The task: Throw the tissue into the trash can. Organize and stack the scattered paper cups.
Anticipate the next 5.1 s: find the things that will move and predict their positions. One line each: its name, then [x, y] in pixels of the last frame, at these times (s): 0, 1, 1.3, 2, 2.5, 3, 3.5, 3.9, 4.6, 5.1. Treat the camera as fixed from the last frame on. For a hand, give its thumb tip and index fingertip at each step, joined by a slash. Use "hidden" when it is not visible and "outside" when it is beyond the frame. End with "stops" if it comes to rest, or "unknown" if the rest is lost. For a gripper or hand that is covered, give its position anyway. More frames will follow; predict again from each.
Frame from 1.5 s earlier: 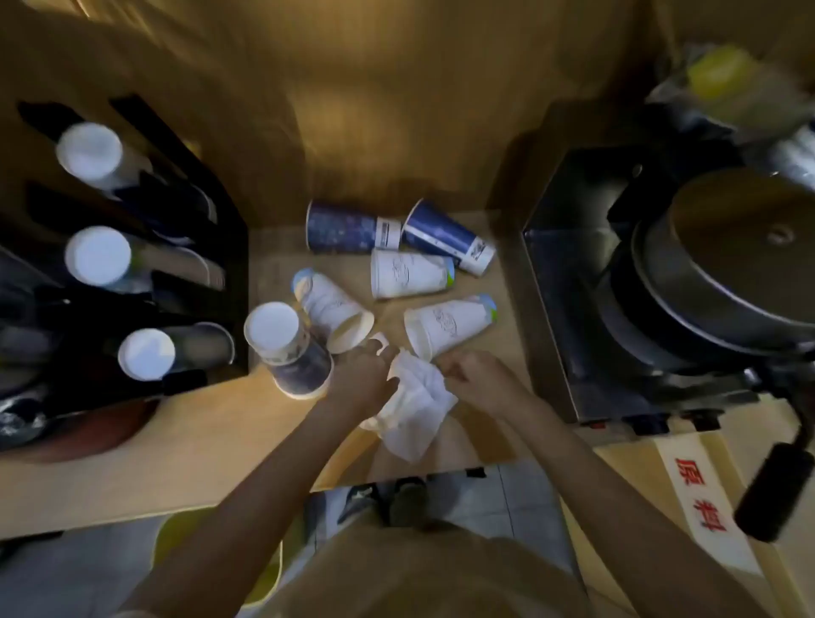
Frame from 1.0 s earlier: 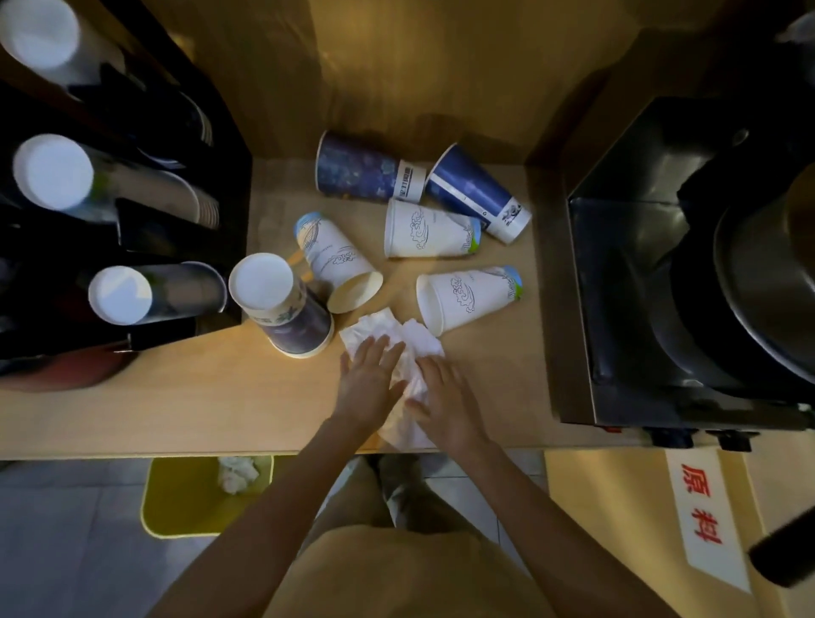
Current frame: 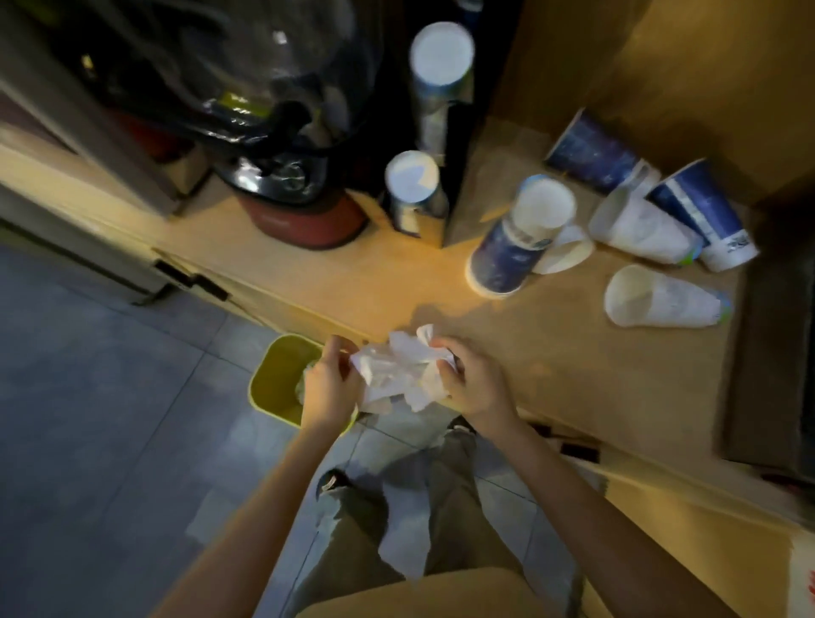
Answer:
crumpled white tissue: [402, 370] [314, 392] [327, 390] [331, 396] stops
white printed paper cup: [665, 301] [665, 301] [665, 301] [665, 301] [665, 301] [665, 301] [665, 301] [652, 304] [666, 288] [703, 313]
white printed paper cup: [560, 245] [560, 245] [560, 245] [560, 245] [560, 245] [560, 245] [560, 245] [554, 208] [557, 213] [610, 258]
left hand: [354, 359]/[353, 354] [301, 406]/[294, 392] [322, 409]/[320, 408] [298, 387]/[302, 395] [241, 299]/[241, 309] [459, 274]/[462, 253] [603, 280]/[636, 234] [568, 258]/[616, 215] [579, 242]/[596, 224] [652, 219]/[639, 222]
right hand: [443, 362]/[431, 339] [331, 387]/[329, 376] [331, 393]/[334, 392] [309, 366]/[312, 374] [263, 285]/[275, 287] [501, 203]/[498, 201] [678, 289]/[693, 258] [657, 322]/[673, 262] [679, 302]/[734, 256] [699, 309]/[779, 305]

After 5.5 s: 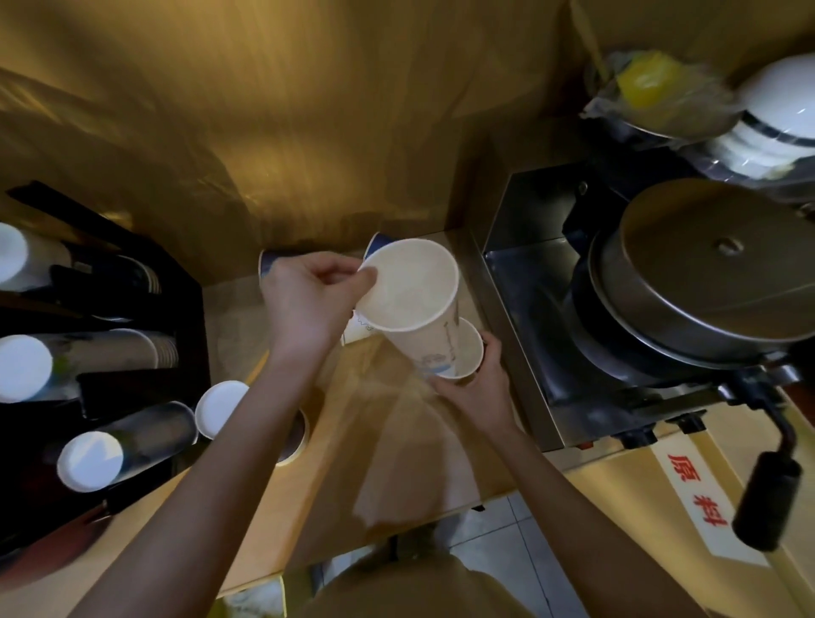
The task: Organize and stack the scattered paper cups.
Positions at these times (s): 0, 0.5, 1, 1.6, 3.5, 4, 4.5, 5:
white printed paper cup: [463, 354] [453, 358] [449, 355] [445, 354] [458, 349] [480, 342] [466, 343] [466, 343]
white printed paper cup: [415, 306] [454, 340] [450, 341] [445, 342] hidden hidden hidden hidden
white printed paper cup: [355, 330] [355, 330] [355, 330] [381, 316] [460, 336] [483, 332] [471, 335] [471, 335]
blue paper cup: [267, 264] [267, 264] [267, 264] [267, 264] [267, 264] [267, 264] [267, 264] [319, 272]
blue paper cup: [378, 243] [378, 243] [378, 243] [378, 243] [378, 243] [378, 243] [378, 243] [388, 259]
left hand: [369, 267]/[365, 258] [427, 314]/[423, 314] [396, 299]/[392, 289] [352, 341]/[347, 292] [479, 365]/[463, 296] [500, 370]/[464, 291] [399, 296]/[392, 294] [306, 276]/[294, 236]
right hand: [424, 379]/[470, 333] [423, 371]/[473, 330] [426, 369]/[473, 327] [422, 372]/[468, 328] [437, 368]/[460, 328] [463, 372]/[503, 313] [474, 286]/[465, 261] [376, 256]/[384, 217]

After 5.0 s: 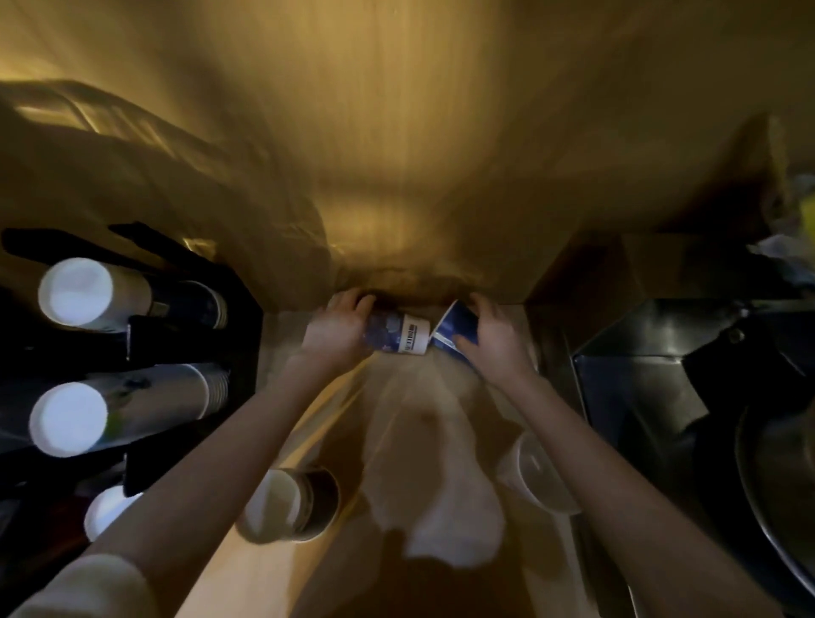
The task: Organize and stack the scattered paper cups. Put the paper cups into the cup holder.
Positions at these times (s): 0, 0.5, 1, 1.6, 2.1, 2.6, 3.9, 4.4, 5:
blue paper cup: [386, 331] [378, 333] [379, 338] [430, 455] [440, 484] [410, 496] [407, 519] stops
blue paper cup: [461, 331] [475, 345] [471, 323] [527, 360] [565, 407] [465, 472] [412, 503] stops
left hand: [374, 341]/[371, 293] [350, 342]/[349, 294] [365, 365]/[353, 293] [452, 466]/[423, 380] [462, 513]/[428, 418] [468, 517]/[390, 414] [390, 538]/[378, 456] [236, 553]/[226, 480] [294, 546]/[261, 489]
right hand: [454, 337]/[471, 294] [443, 358]/[471, 307] [454, 343]/[485, 297] [513, 359]/[566, 315] [533, 421]/[609, 367] [424, 519]/[522, 430] [442, 485]/[457, 442] [285, 529]/[267, 459] [277, 532]/[263, 451]

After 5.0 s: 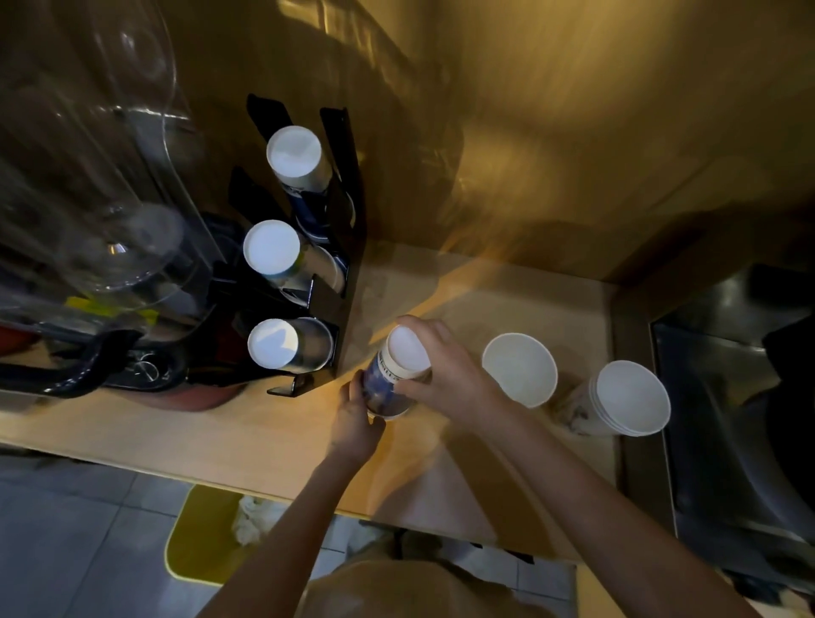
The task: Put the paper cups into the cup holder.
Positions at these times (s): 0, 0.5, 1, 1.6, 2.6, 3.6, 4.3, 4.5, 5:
blue paper cup: [395, 371] [488, 291] [536, 228] [568, 291] [609, 425] [601, 442] [594, 463] [596, 460] [560, 447]
white printed paper cup: hidden hidden [485, 174] [613, 186] outside hidden hidden hidden hidden
white printed paper cup: hidden hidden hidden hidden [652, 334] [642, 361] [677, 362] [705, 359] [759, 386]
blue paper cup: hidden hidden hidden hidden [641, 350] [629, 379] [632, 397] [634, 398] [588, 365]
left hand: [378, 420]/[357, 370] [419, 306]/[399, 249] [571, 281]/[484, 188] [618, 309]/[575, 180] [646, 423]/[617, 322] [653, 458]/[599, 337] [635, 476]/[620, 361] [631, 475]/[622, 357] [599, 449]/[565, 334]
right hand: [396, 381]/[396, 317] [537, 274]/[548, 251] [573, 275]/[540, 263] [667, 197]/[654, 162] outside [683, 353]/[690, 321] [711, 326]/[717, 296] [759, 319]/[755, 285] [752, 376]/outside

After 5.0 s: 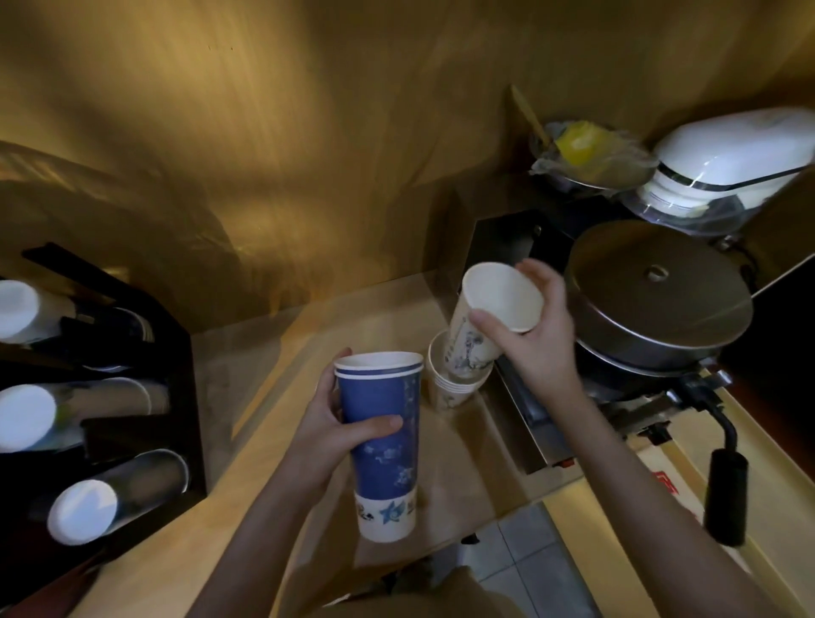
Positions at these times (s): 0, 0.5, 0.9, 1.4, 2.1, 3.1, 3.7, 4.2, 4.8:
blue paper cup: [331, 396] [331, 396] [331, 396] [331, 396] [331, 396] [331, 396] [345, 415] [343, 402] [350, 394]
blue paper cup: [382, 449] [394, 454] [394, 450] [387, 470] [334, 431] [243, 373] [321, 351] [345, 380] [348, 383]
white printed paper cup: [489, 319] [457, 356] [463, 352] stops
blue paper cup: [378, 366] [389, 373] [394, 372] [387, 351] [353, 328] [344, 380] hidden hidden hidden
left hand: [407, 433]/[358, 347] [411, 431]/[367, 356] [422, 434]/[371, 348] [405, 446]/[388, 384] [378, 445]/[315, 347] [292, 376]/[151, 302] [367, 375]/[272, 310] [372, 408]/[315, 353] [368, 412]/[317, 359]
right hand: [472, 317]/[519, 261] [434, 374]/[473, 324] [386, 358]/[384, 331] [371, 319]/[369, 294] [346, 296]/[356, 242] [319, 405]/[349, 333] [313, 434]/[349, 346] [321, 430]/[350, 351] [365, 415]/[367, 382]

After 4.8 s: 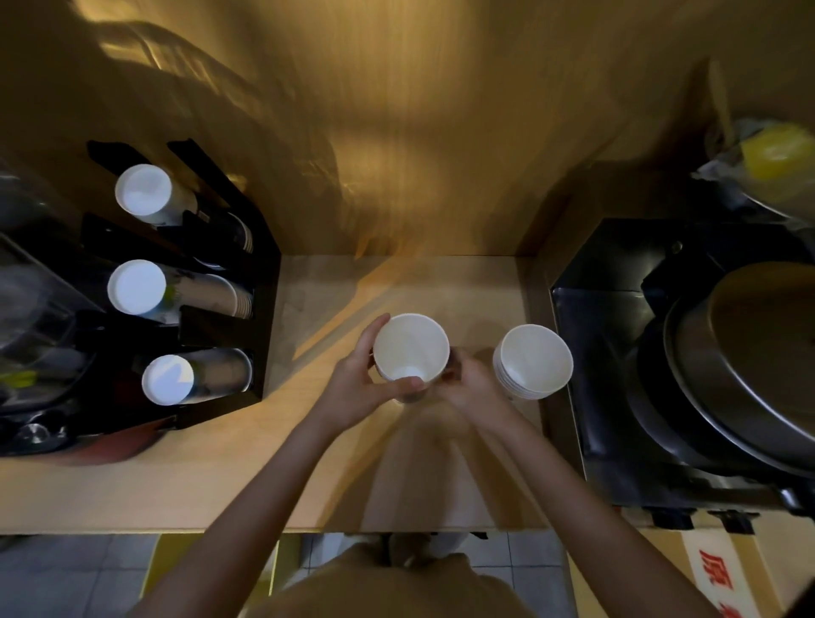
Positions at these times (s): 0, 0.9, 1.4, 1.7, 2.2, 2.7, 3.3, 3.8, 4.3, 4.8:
white printed paper cup: [527, 368] [527, 368] [527, 368] [527, 368] [527, 368] [527, 368] [527, 368] [527, 368] [517, 355] [408, 284]
blue paper cup: [411, 361] [227, 191] [10, 49] outside [128, 168] [172, 196] [179, 206] stops
white printed paper cup: [535, 358] [535, 358] [535, 358] [535, 358] [535, 358] [535, 358] [535, 358] [535, 358] [518, 349] [409, 297]
left hand: [423, 383]/[389, 314] [245, 306]/[243, 264] outside outside [135, 172]/[63, 115] [165, 203]/[109, 159] [304, 245]/[298, 180] [469, 379]/[495, 312] [502, 371]/[496, 331] [373, 293]/[367, 263]
right hand: [418, 384]/[429, 352] [249, 259]/[257, 238] [66, 191]/[115, 72] [38, 196]/[62, 83] [91, 201]/[146, 134] [145, 216]/[168, 175] [315, 241]/[337, 212] [513, 395]/[572, 330] [500, 382]/[547, 329] [434, 322]/[465, 272]

